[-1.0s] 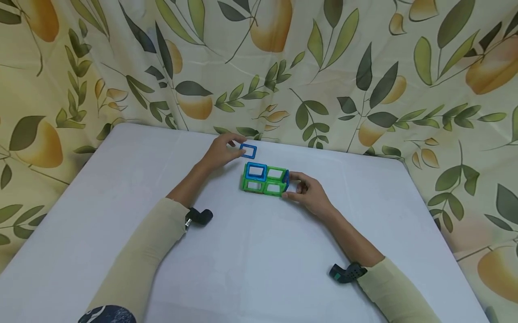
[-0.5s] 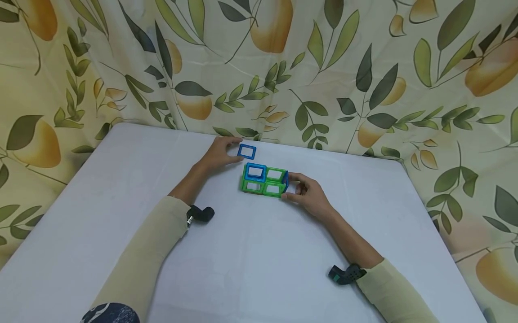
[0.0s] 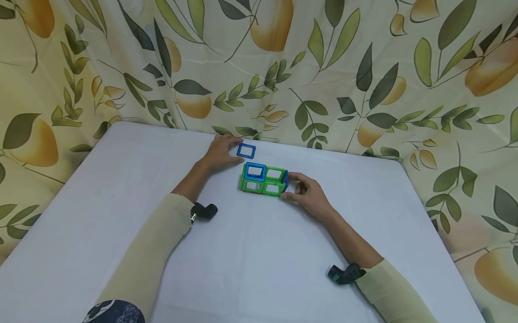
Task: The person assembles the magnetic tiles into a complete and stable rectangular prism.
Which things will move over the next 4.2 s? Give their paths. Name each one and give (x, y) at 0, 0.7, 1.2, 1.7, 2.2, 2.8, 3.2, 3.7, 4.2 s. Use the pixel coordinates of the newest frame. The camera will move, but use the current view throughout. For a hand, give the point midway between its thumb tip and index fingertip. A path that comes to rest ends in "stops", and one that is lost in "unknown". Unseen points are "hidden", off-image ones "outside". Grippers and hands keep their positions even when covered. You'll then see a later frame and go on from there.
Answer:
left hand: (252, 150) (253, 151) (254, 151) (254, 152) (253, 152) (251, 149) (254, 149) (260, 150) (263, 152)

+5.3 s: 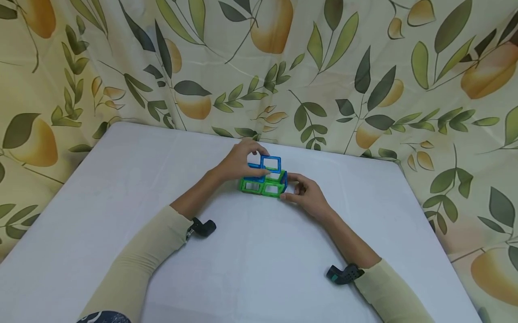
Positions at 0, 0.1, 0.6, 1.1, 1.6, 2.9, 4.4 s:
blue square magnetic tile: (270, 163) (272, 165) (277, 170) (278, 173) stops
left hand: (278, 164) (279, 165) (283, 170) (284, 172) (285, 174) (284, 176) (265, 175)

